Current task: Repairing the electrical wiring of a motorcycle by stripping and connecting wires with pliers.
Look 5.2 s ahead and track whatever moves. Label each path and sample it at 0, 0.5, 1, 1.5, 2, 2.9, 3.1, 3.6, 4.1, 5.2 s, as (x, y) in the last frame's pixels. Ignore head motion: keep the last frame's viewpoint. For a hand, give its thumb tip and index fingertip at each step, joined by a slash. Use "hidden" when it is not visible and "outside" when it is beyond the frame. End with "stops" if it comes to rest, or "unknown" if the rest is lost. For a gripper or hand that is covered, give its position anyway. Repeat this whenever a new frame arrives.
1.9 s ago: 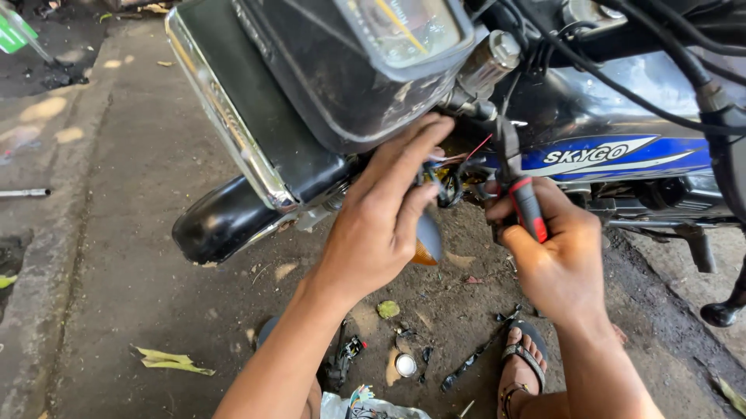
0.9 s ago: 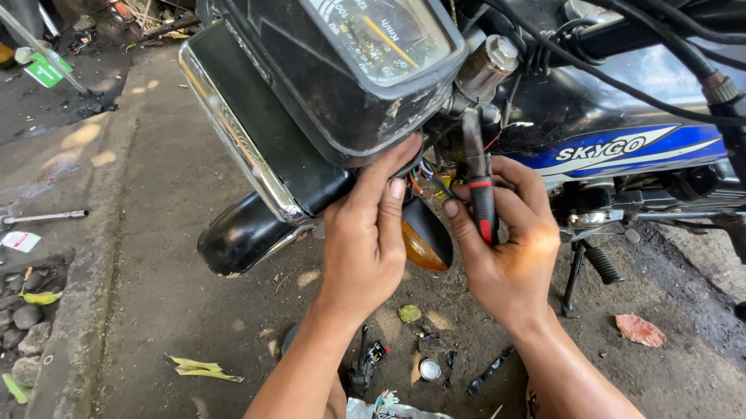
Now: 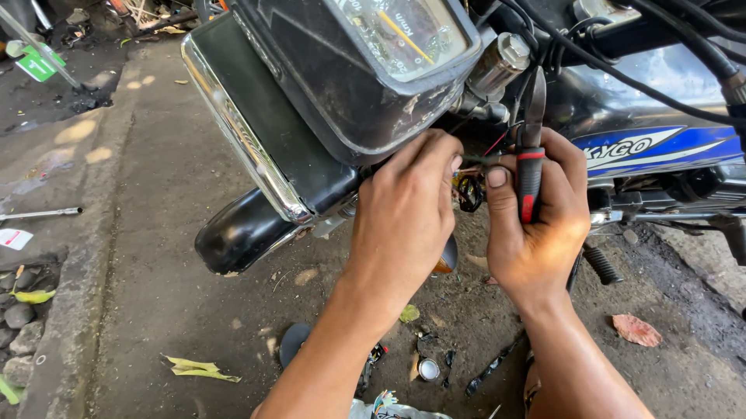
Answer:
red and black cutting pliers: (530, 156) (531, 186) (511, 188) (499, 193) (513, 205) (542, 183) (540, 186) (514, 186) (509, 160) (527, 179)
bundle of colored electrical wires: (469, 179) (476, 175) (475, 182) (451, 180) (458, 195) (461, 183) (464, 187) (458, 184) (450, 175) (474, 176)
left hand: (450, 164)/(455, 164) (454, 155)/(461, 153) (454, 158)/(465, 153) (459, 169)/(458, 172) (509, 189)/(463, 196) (471, 213)/(427, 129) (441, 192)/(438, 158) (415, 188)/(444, 154) (445, 190)/(435, 166) (447, 142)/(457, 116)
right hand: (500, 171)/(500, 161) (524, 213)/(519, 182) (518, 225)/(512, 184) (502, 221)/(497, 202) (517, 247)/(501, 241) (517, 219)/(504, 206) (516, 220)/(502, 209) (478, 209)/(481, 192) (473, 176)/(480, 171) (504, 195)/(497, 184)

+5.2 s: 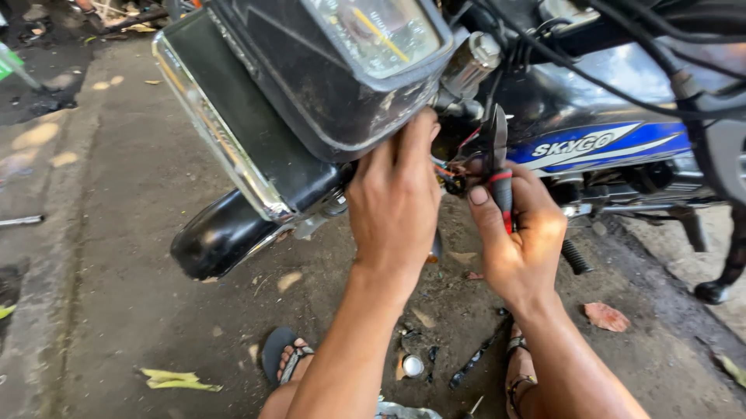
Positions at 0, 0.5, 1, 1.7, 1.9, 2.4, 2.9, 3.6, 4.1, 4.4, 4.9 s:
red and black cutting pliers: (500, 175) (507, 182) (498, 177) (484, 185) (490, 180) (478, 180) (474, 192) (492, 194) (482, 213) (490, 215) (511, 200)
bundle of colored electrical wires: (450, 172) (454, 170) (450, 176) (443, 166) (452, 170) (437, 173) (448, 174) (454, 189) (452, 187) (457, 195) (467, 183)
left hand: (423, 140)/(432, 114) (442, 148)/(439, 138) (438, 132)/(440, 135) (423, 165)/(432, 119) (436, 150)/(439, 129) (422, 149)/(428, 154) (436, 158)/(435, 157) (463, 158)/(436, 172) (463, 153)/(431, 177) (468, 155)/(434, 178) (459, 158)/(437, 179)
right hand: (479, 191)/(472, 180) (507, 218)/(506, 204) (501, 220)/(491, 180) (492, 223)/(474, 205) (497, 219)/(479, 203) (486, 211)/(485, 175) (480, 231)/(466, 220) (495, 238)/(486, 232) (494, 254)/(495, 244) (491, 249)/(475, 244) (497, 240)/(476, 233)

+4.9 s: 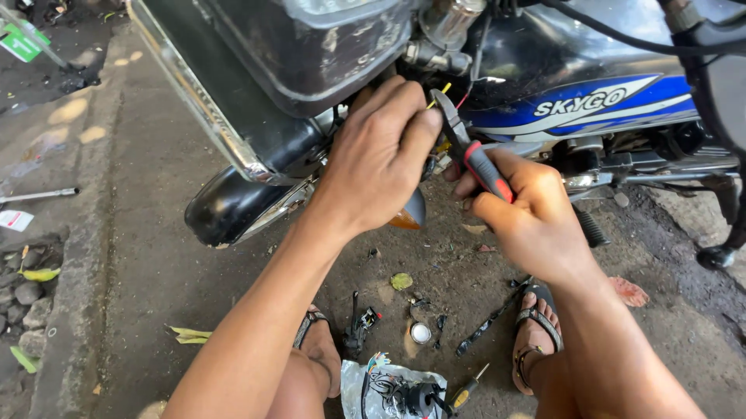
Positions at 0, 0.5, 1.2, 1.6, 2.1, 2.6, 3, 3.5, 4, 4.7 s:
red and black cutting pliers: (472, 151) (464, 154) (438, 150) (492, 151) (477, 294) (479, 362) stops
bundle of colored electrical wires: (441, 140) (439, 143) (418, 131) (420, 145) (405, 146) (371, 152) (365, 156) (377, 151) (417, 132) (410, 132)
left hand: (430, 112)/(412, 136) (429, 120)/(410, 142) (441, 125)/(401, 150) (408, 152)/(394, 85) (353, 161)/(353, 118) (335, 156)/(334, 125) (332, 156)/(333, 124) (365, 162)/(353, 126) (396, 102)/(404, 74) (393, 142)/(410, 95)
right hand: (480, 201)/(459, 195) (474, 195)/(476, 196) (447, 203)/(438, 168) (506, 197)/(484, 178) (493, 302)/(493, 312) (487, 371)/(481, 360) (428, 277)/(424, 281) (383, 135)/(384, 129) (433, 99)/(433, 97) (415, 123)/(417, 85)

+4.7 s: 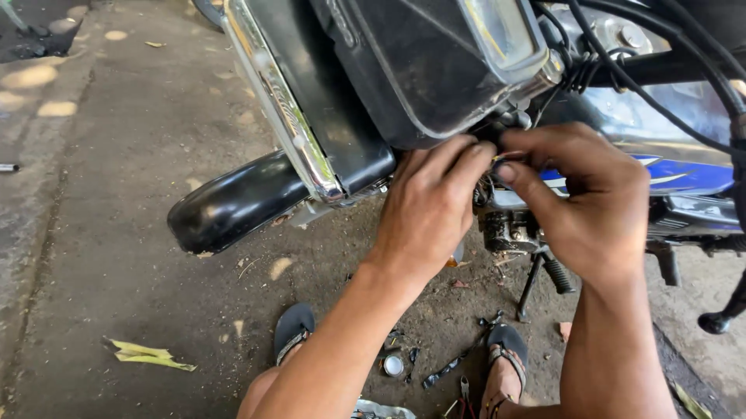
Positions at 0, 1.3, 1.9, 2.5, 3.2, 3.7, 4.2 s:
left hand: (459, 180)/(491, 141) (473, 176)/(482, 167) (482, 172)/(484, 162) (469, 178)/(487, 158) (465, 159)/(474, 145) (472, 163)/(470, 132) (460, 167)/(469, 157)
right hand: (499, 168)/(511, 135) (518, 143)/(526, 180) (506, 159)/(515, 173) (494, 168)/(505, 161) (490, 165)/(487, 148) (507, 146)/(503, 149) (484, 164)/(486, 153)

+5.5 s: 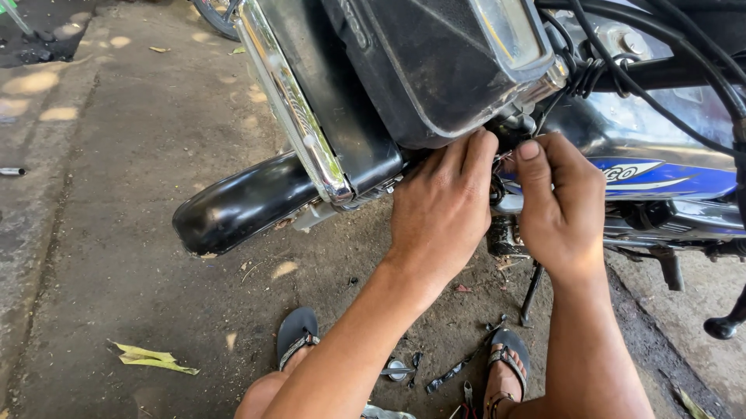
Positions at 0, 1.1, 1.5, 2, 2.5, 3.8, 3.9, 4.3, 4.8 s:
bundle of colored electrical wires: (501, 172) (495, 175) (488, 172) (488, 172) (488, 177) (491, 176) (488, 180) (486, 177) (491, 161)
left hand: (473, 168)/(488, 154) (474, 173)/(477, 160) (468, 179)/(473, 153) (472, 168)/(480, 157) (468, 175)/(480, 161) (470, 170)/(477, 167) (468, 171)/(475, 162) (474, 172)/(478, 153) (475, 181)/(477, 167)
right hand: (527, 144)/(518, 172) (515, 148)/(514, 179) (500, 167)/(520, 135) (503, 158)/(499, 158) (493, 159)/(499, 158) (551, 127)/(524, 153) (490, 163)/(506, 126) (489, 157)/(492, 155) (507, 144)/(527, 169)

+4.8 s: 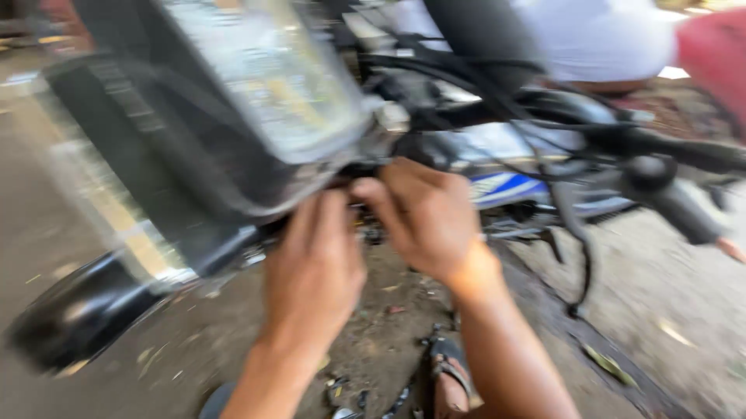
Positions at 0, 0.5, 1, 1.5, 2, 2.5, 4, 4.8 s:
bundle of colored electrical wires: (357, 205) (377, 213) (398, 221) (365, 214) (362, 215) (361, 212) (362, 202) (363, 215)
left hand: (350, 224)/(348, 211) (388, 217)/(395, 208) (379, 207)/(384, 207) (352, 204)/(354, 206) (349, 205)/(350, 202) (340, 203)/(342, 193) (345, 194)/(340, 173) (346, 199)/(342, 193)
right hand: (362, 189)/(390, 208) (391, 208)/(405, 202) (400, 205)/(399, 197) (355, 193)/(363, 193) (361, 200)/(370, 163) (375, 175)/(374, 171) (365, 203)/(362, 200) (368, 191)/(378, 196)

